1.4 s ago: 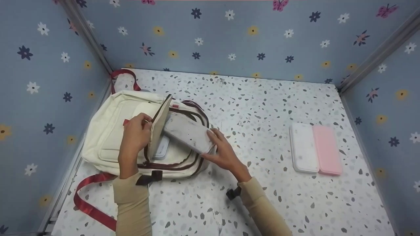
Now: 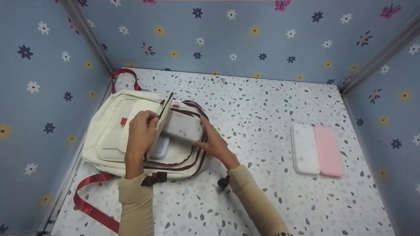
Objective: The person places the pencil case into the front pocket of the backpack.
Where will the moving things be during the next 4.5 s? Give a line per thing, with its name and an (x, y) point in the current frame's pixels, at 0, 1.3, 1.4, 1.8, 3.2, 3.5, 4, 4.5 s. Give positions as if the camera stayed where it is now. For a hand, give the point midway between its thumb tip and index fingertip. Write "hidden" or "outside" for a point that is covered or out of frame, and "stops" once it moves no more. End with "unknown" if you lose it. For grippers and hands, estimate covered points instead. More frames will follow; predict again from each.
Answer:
gray pencil case: (182, 127) (176, 125) (176, 125) (176, 125) (172, 124) stops
right hand: (193, 126) (181, 124) (182, 125) (185, 129) (184, 127) (197, 128) (220, 133) (245, 141)

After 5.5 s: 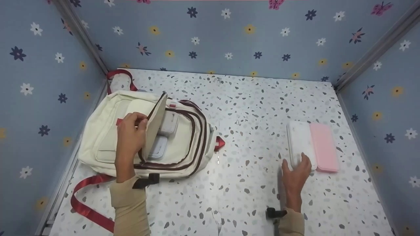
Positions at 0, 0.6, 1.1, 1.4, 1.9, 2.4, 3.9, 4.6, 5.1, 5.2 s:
white pencil case: (301, 146) (301, 145) (300, 144) (300, 145) (297, 141) (290, 134) (188, 154) (181, 151) (175, 148) (173, 148)
left hand: (142, 116) (142, 118) (141, 119) (141, 119) (143, 119) (143, 119) (143, 121) (146, 123) stops
right hand: (289, 153) (298, 156) (297, 155) (299, 155) (297, 152) (291, 147) (203, 158) (192, 153) (183, 149) (179, 148)

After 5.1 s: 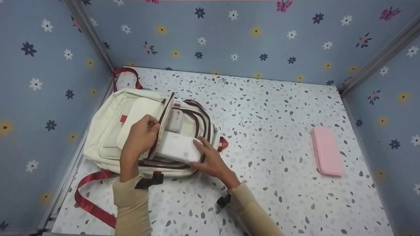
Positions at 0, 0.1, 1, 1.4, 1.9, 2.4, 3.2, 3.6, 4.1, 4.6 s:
white pencil case: (179, 147) (177, 147) (170, 144) (171, 144) (172, 142) (168, 139) (166, 143) stops
right hand: (187, 148) (183, 147) (172, 143) (178, 149) (178, 151) (168, 149) (194, 142) (219, 138) (254, 141) (279, 147)

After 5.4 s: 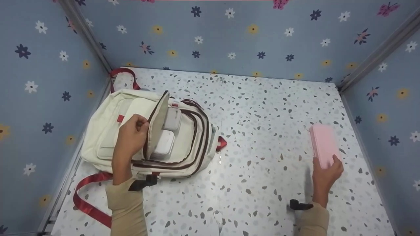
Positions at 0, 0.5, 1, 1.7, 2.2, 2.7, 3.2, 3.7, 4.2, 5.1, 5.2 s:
pink pencil case: (325, 147) (326, 147) (326, 147) (325, 147) (319, 141) (305, 132) (286, 125) (259, 125) (228, 132) (192, 134) (191, 134)
left hand: (143, 121) (143, 121) (143, 121) (144, 121) (144, 121) (144, 121) (145, 120) (146, 121) (148, 122) (155, 119) (155, 119)
right hand: (321, 153) (326, 158) (326, 159) (328, 157) (322, 151) (309, 142) (293, 135) (268, 135) (240, 138) (206, 136) (205, 136)

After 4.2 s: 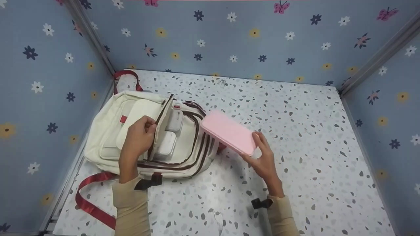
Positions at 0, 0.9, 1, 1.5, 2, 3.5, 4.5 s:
pink pencil case: (229, 132) (194, 135) (193, 134) (190, 132) (181, 131) (177, 129) hidden
left hand: (151, 122) (157, 120) (157, 120) (163, 121) (166, 122) (167, 119) (183, 131)
right hand: (241, 140) (207, 137) (206, 137) (196, 132) (175, 126) (181, 137) (217, 132)

